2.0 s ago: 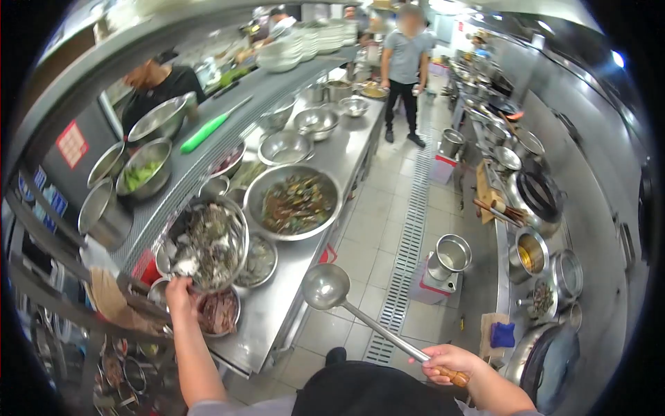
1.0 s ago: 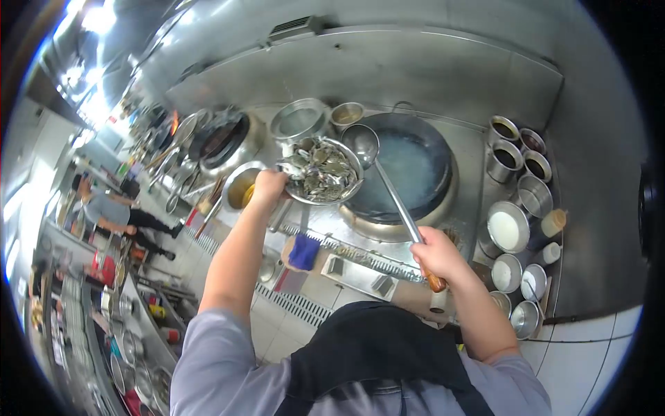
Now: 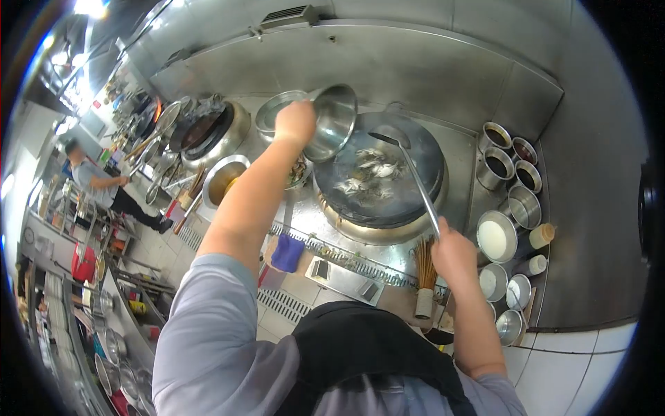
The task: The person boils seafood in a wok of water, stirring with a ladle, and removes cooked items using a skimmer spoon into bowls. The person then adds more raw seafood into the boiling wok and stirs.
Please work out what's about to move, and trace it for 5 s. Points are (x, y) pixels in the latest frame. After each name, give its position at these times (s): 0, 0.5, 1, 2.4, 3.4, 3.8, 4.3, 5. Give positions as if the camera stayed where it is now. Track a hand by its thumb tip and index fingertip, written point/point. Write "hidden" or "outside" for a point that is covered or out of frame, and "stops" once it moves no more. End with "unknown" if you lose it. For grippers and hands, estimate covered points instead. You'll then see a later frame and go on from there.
steel mixing bowl: (329, 123) (252, 250) (228, 372) (199, 330) (133, 342) hidden hidden hidden
long steel ladle with wooden grip: (415, 179) (405, 194) stops
large steel colander: (105, 377) (105, 377) (105, 377) (105, 377) (103, 360) (121, 343) stops
small two-handled steel colander: (115, 346) (115, 346) (115, 346) (115, 346) (115, 346) (115, 346) (113, 340) (99, 319)
left hand: (310, 117)/(306, 114) (234, 284)/(238, 280) (229, 399)/(231, 397) (152, 370)/(162, 374) (109, 386)/(114, 388) (131, 366)/(137, 367) (127, 357)/(135, 357) (132, 344)/(140, 351)
right hand: (441, 242)/(444, 218) (340, 316)/(339, 308) (370, 313)/(374, 306) (204, 323)/(206, 320) (128, 327)/(134, 327) (114, 314)/(125, 324) (115, 326)/(118, 328) (110, 340)/(115, 341)

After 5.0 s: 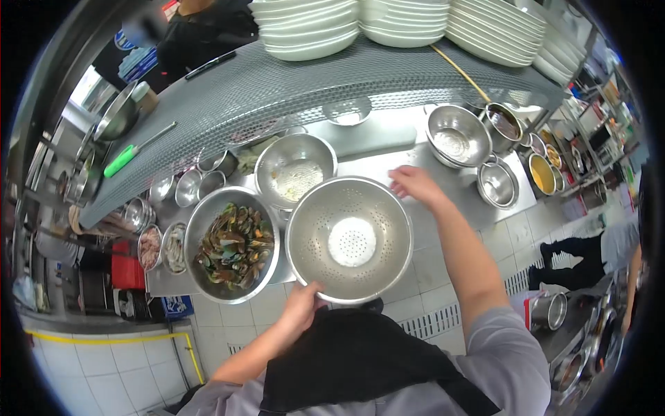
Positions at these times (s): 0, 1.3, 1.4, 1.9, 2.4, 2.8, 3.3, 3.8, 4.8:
large steel colander: (349, 240) (342, 194) stops
left hand: (320, 285)/(316, 271) (327, 244)/(332, 243) (337, 266)/(345, 264) (343, 374)/(354, 371) outside outside outside outside outside
right hand: (392, 172)/(391, 178) (450, 244)/(447, 244) (440, 277)/(438, 275) (326, 398)/(323, 395) outside outside outside outside outside

